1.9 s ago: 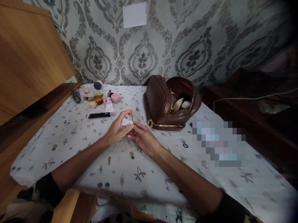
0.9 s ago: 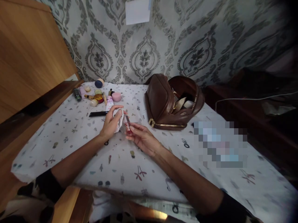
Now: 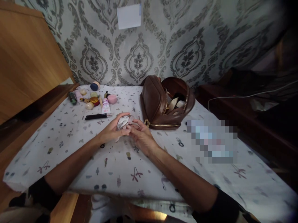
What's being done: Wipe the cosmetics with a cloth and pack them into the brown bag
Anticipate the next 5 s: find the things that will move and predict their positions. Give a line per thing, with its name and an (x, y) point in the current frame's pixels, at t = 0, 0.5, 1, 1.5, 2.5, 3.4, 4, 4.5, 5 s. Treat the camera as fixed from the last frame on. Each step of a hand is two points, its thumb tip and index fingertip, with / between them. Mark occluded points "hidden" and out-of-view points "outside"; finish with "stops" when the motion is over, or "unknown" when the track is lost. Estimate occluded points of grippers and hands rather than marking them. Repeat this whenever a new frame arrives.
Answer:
white wiping cloth: (123, 123) (119, 126) (118, 121) (128, 129) (125, 132) hidden hidden (160, 115) (164, 130)
red lip gloss tube: (131, 126) (133, 120) (125, 124) (135, 115) (136, 115) (159, 106) (152, 106) (210, 95) (188, 106)
left hand: (130, 130)/(131, 115) (128, 124)/(129, 121) (122, 116)/(122, 111) (131, 128)/(128, 114) (132, 130)/(128, 125) (156, 106)/(165, 100) (150, 111)/(158, 103) (164, 117)/(170, 104) (161, 132)/(177, 119)
right hand: (128, 126)/(131, 122) (135, 119)/(137, 117) (125, 127)/(128, 131) (135, 119)/(134, 125) (132, 119)/(135, 122) (159, 116)/(157, 112) (155, 118)/(154, 115) (223, 91)/(219, 95) (189, 101)/(190, 99)

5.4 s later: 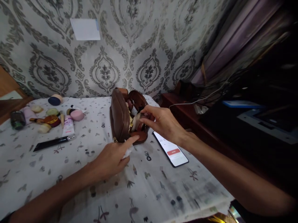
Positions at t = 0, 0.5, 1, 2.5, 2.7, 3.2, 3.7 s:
white wiping cloth: (127, 152) (125, 149) (121, 139) (114, 127) (115, 126) (114, 127) (113, 133)
red lip gloss tube: (140, 123) (140, 123) (136, 121) (135, 118) (132, 114) hidden hidden
left hand: (126, 154)/(138, 137) (121, 151)/(134, 134) (112, 142)/(126, 133) (112, 129)/(122, 125) (113, 128)/(122, 126) (112, 129)/(122, 125) (111, 134)/(123, 122)
right hand: (141, 119)/(140, 117) (142, 118)/(141, 115) (139, 113)/(139, 111) (136, 109)/(136, 109) (135, 105)/(137, 107) (129, 121)/(130, 122) (133, 115)/(136, 124)

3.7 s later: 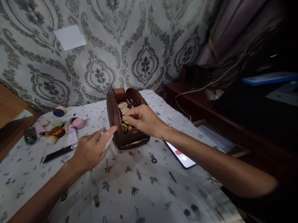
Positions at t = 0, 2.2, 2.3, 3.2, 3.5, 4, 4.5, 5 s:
slim gold cosmetic tube: (45, 133) (38, 141) (38, 143) (38, 147) stops
left hand: (105, 140)/(115, 126) (38, 144)/(39, 141) (40, 145)/(41, 142) (28, 137)/(32, 138) (50, 127)/(54, 124) (81, 123)/(82, 119) stops
right hand: (124, 117)/(129, 126) (83, 169)/(85, 174) (83, 169)/(84, 174) (79, 170)/(85, 175) (79, 170)/(84, 175) (82, 171)/(85, 175) stops

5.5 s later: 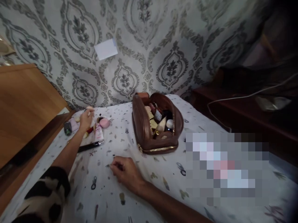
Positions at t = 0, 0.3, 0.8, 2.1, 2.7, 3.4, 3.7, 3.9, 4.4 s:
white wiping cloth: hidden hidden hidden hidden (113, 164) (124, 165) (113, 158) (113, 158) (111, 162)
beige jar with navy lid: (90, 110) (89, 110) (89, 108) (126, 152) (128, 154) (134, 152) (129, 152) (127, 149) (126, 154)
left hand: (92, 113)/(94, 112) (89, 109)/(85, 108) (89, 109)/(87, 107) unknown
right hand: (111, 167)/(113, 172) (111, 167)/(113, 172) (110, 164)/(114, 171) (116, 165)/(123, 147) (117, 165)/(122, 146) (133, 146)/(126, 149) (129, 147)/(121, 150) (129, 148)/(125, 149) (123, 157)/(120, 155)

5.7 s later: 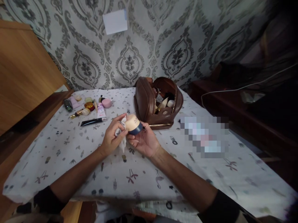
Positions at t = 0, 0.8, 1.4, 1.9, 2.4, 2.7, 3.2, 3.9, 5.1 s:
white wiping cloth: (122, 134) (118, 144) (122, 138) (130, 122) (128, 129) (133, 134) (132, 127) hidden hidden
beige jar with navy lid: (133, 125) (129, 126) (166, 79) (136, 97) (136, 112) (139, 115) (142, 104) (173, 79) (153, 83)
left hand: (126, 130)/(124, 132) (122, 123)/(126, 121) (125, 123)/(126, 128) (130, 92)/(133, 91) (132, 101)/(135, 106) (131, 106)/(136, 111) (140, 106)/(140, 104) (153, 108)/(153, 106) (151, 110)/(153, 106)
right hand: (138, 121)/(131, 124) (129, 133)/(130, 118) (168, 74)/(170, 73) (130, 100)/(134, 86) (135, 119)/(136, 100) (133, 120)/(138, 106) (146, 111)/(149, 92) (173, 78)/(179, 72) (150, 89)/(148, 85)

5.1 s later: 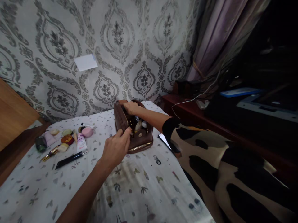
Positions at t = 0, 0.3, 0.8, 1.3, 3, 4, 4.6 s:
white wiping cloth: hidden hidden hidden hidden hidden (110, 159) (103, 168)
round pink container: (87, 132) (87, 132) (87, 132) (85, 132) hidden (115, 156) (110, 157)
left hand: (127, 136)/(130, 130) (127, 136)/(130, 130) (119, 141)/(122, 130) (86, 134)/(84, 128) (115, 166)/(121, 161) (111, 160)/(116, 151) (102, 153)/(106, 143)
right hand: (126, 112)/(124, 108) (126, 109)/(126, 106) (113, 122)/(125, 132) (104, 160)/(102, 162) unknown

